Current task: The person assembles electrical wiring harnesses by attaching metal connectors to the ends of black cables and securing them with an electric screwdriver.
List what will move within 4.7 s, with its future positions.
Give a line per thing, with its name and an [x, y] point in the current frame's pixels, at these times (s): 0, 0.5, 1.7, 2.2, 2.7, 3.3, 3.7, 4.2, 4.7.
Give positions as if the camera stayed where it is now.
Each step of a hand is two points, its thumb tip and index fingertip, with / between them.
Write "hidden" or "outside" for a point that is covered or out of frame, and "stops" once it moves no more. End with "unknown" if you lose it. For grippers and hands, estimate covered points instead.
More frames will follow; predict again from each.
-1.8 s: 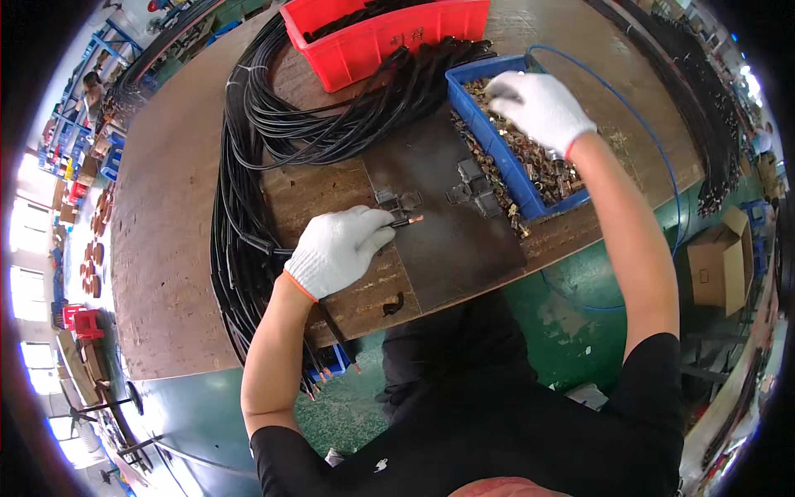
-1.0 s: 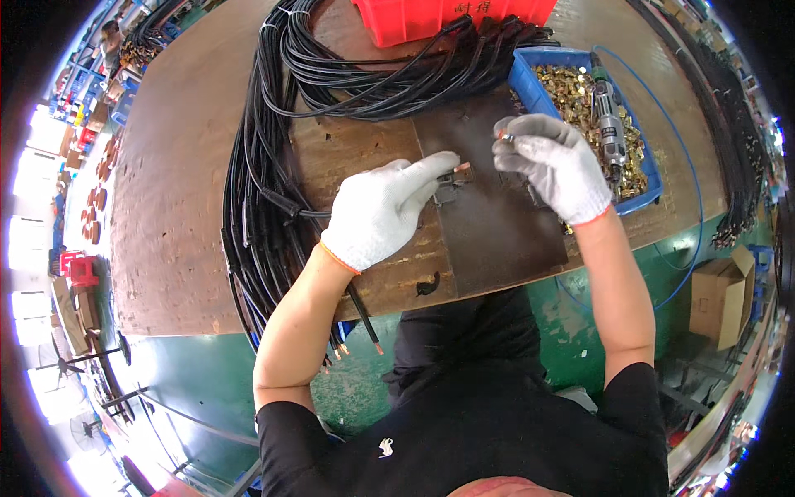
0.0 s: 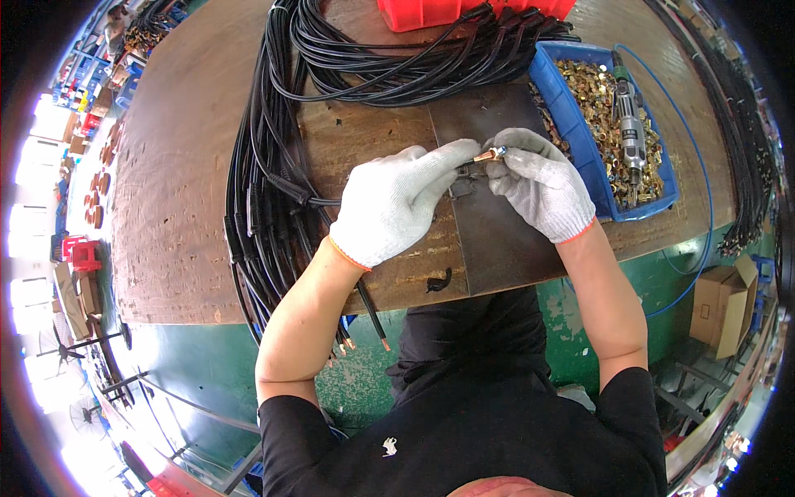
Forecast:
electric screwdriver: [630, 127] [630, 127] [630, 127] [639, 119] [579, 89] [524, 81] [493, 87] [506, 94] [538, 86]
brass connector: [496, 153] [472, 167] [444, 169] [442, 170] [460, 170] stops
left hand: [445, 177]/[468, 146] [449, 178]/[449, 164] [421, 178]/[420, 169] [425, 179]/[422, 169] [438, 179]/[434, 169] stops
right hand: [521, 151]/[500, 136] [485, 169]/[476, 159] [533, 110]/[538, 91] [623, 103]/[632, 102] [598, 58]/[575, 30] [487, 99]/[476, 59] [439, 136]/[441, 98] [443, 135]/[448, 101] [485, 61]/[478, 39]

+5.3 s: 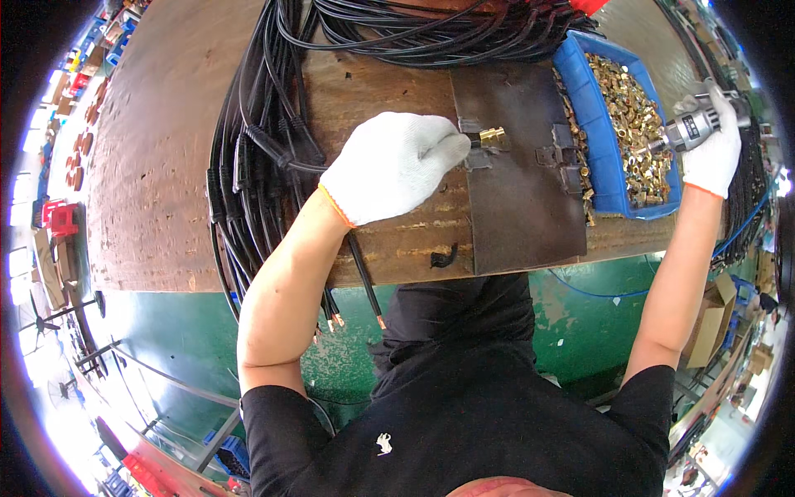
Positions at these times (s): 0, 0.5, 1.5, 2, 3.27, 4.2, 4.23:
electric screwdriver: [706, 122] [648, 123] stops
black cable with sleeve: [301, 166] [306, 158] [319, 149] [315, 150] [374, 106] [380, 149] [380, 148]
brass connector: [492, 134] [507, 138] [519, 169] [527, 187] [566, 118] [494, 263] [495, 263]
left hand: [459, 149]/[451, 148] [471, 147]/[470, 131] [462, 183]/[491, 153] [455, 201]/[492, 165] [346, 120]/[350, 86] [400, 169]/[405, 125] [403, 169]/[405, 125]
right hand: [716, 91]/[706, 84] [641, 91]/[646, 103] [527, 177]/[528, 160] [519, 204]/[545, 185] [589, 114]/[569, 108] [501, 295]/[505, 292] [504, 298]/[503, 292]

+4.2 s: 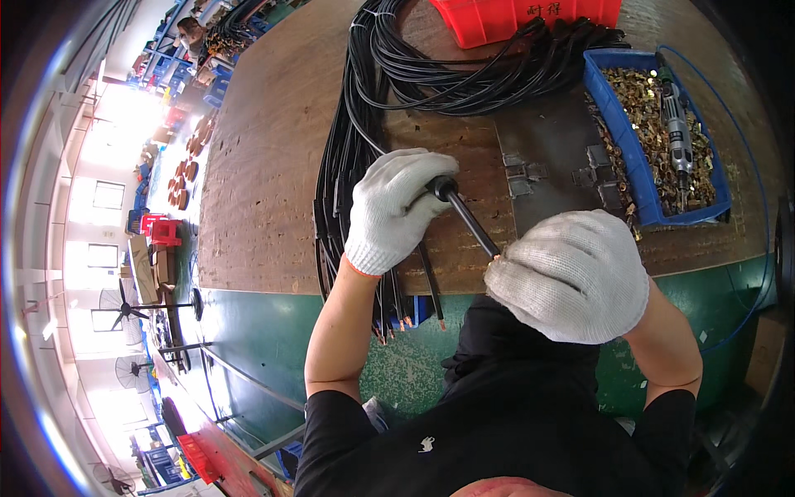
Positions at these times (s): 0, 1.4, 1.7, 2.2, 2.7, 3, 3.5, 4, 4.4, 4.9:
black cable with sleeve: [422, 183] [388, 183] [387, 189] [388, 189] [372, 162] [393, 108] [429, 61] [364, 149] [380, 174] [488, 37]
brass connector: [498, 257] [518, 206] [519, 206] [529, 203] hidden hidden hidden hidden [476, 179] hidden
left hand: [452, 198]/[449, 165] [483, 218]/[484, 183] [492, 222]/[492, 185] [497, 218]/[500, 182] [487, 148]/[491, 129] [425, 51]/[484, 69] [511, 85]/[524, 97] [410, 91]/[461, 104] [414, 125]/[473, 130] [438, 150]/[477, 152]
right hand: [515, 290]/[497, 275] [533, 220]/[526, 202] [534, 218]/[528, 199] [540, 207]/[532, 188] [519, 108]/[512, 117] [513, 89]/[498, 100] [508, 77]/[489, 92] [524, 95]/[507, 90] [469, 202]/[466, 156] [610, 73]/[602, 59]

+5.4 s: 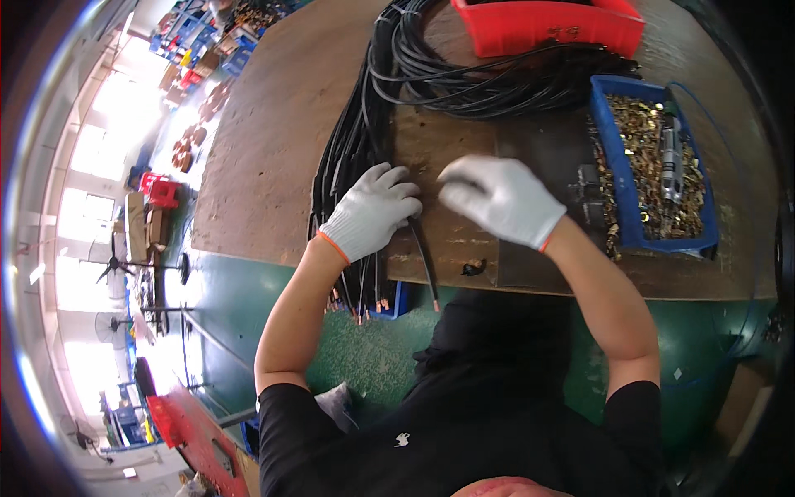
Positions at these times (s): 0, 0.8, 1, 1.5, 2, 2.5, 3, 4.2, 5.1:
black cable with sleeve: [415, 234] [376, 171] [372, 168] [377, 171] [383, 164] [380, 173] stops
brass connector: hidden hidden hidden hidden [542, 145] [529, 165] [528, 165] [528, 171] [506, 174]
left hand: [406, 218]/[420, 208] [469, 205]/[483, 180] [491, 190]/[501, 172] [502, 191]/[506, 181] [494, 173]/[512, 158] [498, 177]/[513, 157] [498, 176]/[514, 156] [501, 181]/[515, 164] [494, 178]/[497, 172]
right hand: [453, 194]/[454, 182] [493, 205]/[513, 203] [593, 140]/[609, 134] [647, 121]/[646, 116] [551, 144]/[549, 135] [531, 176]/[531, 154] [538, 176]/[532, 159] [539, 177]/[532, 163] [519, 180]/[519, 168]

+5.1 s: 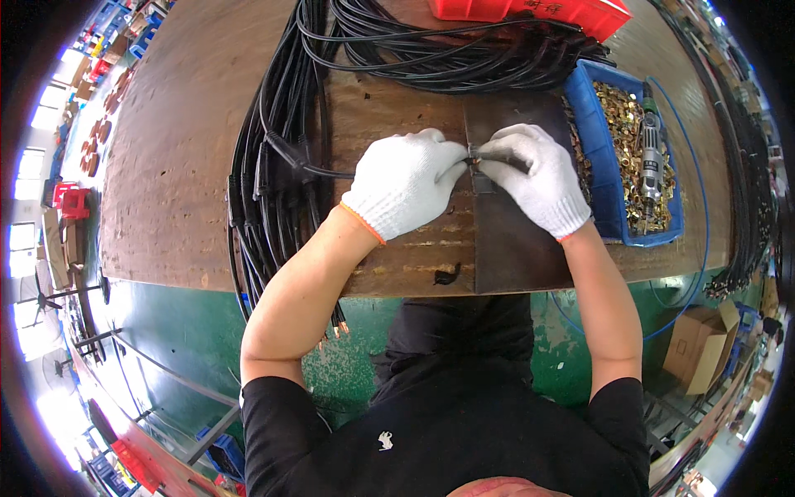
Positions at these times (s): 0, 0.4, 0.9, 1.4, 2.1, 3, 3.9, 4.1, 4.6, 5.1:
electric screwdriver: [651, 154] [651, 154] [651, 154] [657, 143] [582, 112] [531, 101] [575, 118] [652, 95] [649, 143] [657, 150]
black cable with sleeve: [316, 170] [330, 175] [326, 180] [332, 175] [332, 175] [327, 175] [330, 171] [316, 173] stops
brass connector: [475, 159] [473, 166] [474, 167] [477, 164] [482, 167] [478, 168] [480, 164] [480, 164] [492, 165] [488, 163]
left hand: [462, 165]/[463, 156] [461, 170]/[460, 164] [454, 172]/[454, 166] [457, 170]/[457, 162] [460, 172]/[462, 162] [454, 172]/[447, 169] [460, 168]/[461, 158] [459, 173]/[462, 161] [468, 172]/[470, 159] [468, 174]/[474, 156]
right hand: [491, 167]/[490, 153] [489, 161]/[486, 152] [530, 148]/[531, 135] [655, 136]/[670, 111] [565, 94]/[572, 59] [510, 156]/[475, 113] [555, 73]/[555, 41] [659, 49]/[651, 37] [642, 115]/[658, 109] [504, 167]/[491, 152]

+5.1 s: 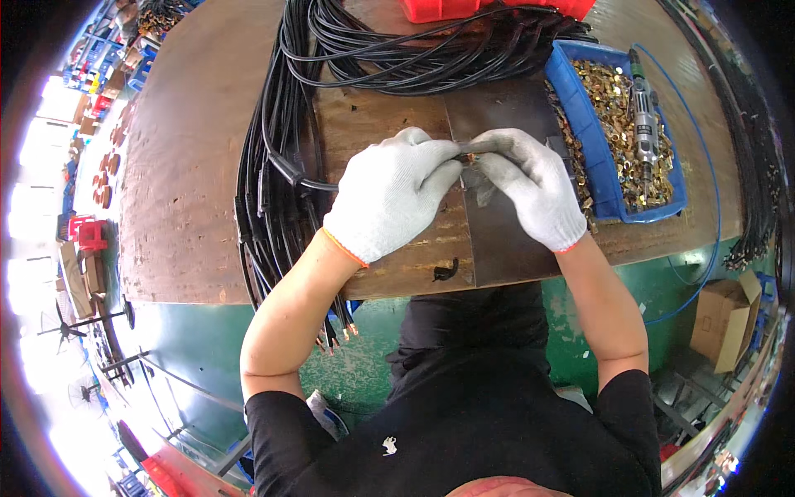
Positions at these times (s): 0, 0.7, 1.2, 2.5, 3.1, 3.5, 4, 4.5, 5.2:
black cable with sleeve: [311, 184] [358, 136] [370, 143] [329, 166] [328, 163] [297, 168] [301, 90] [372, 42] [301, 140]
brass connector: [471, 158] [540, 93] [521, 124] [479, 191] [485, 190] hidden hidden hidden [438, 122]
left hand: [452, 171]/[456, 152] [340, 164]/[332, 112] [378, 160]/[382, 121] [453, 218]/[450, 167] [462, 214]/[462, 168] [458, 166]/[453, 135] [371, 22]/[446, 45] [472, 60]/[483, 83] [366, 68]/[413, 91]
right hand: [487, 159]/[473, 147] [565, 84]/[543, 80] [545, 124]/[524, 103] [503, 211]/[502, 188] [507, 194]/[501, 180] [473, 130]/[459, 126] [480, 78]/[461, 84] [480, 53]/[447, 70] [463, 87]/[445, 71]

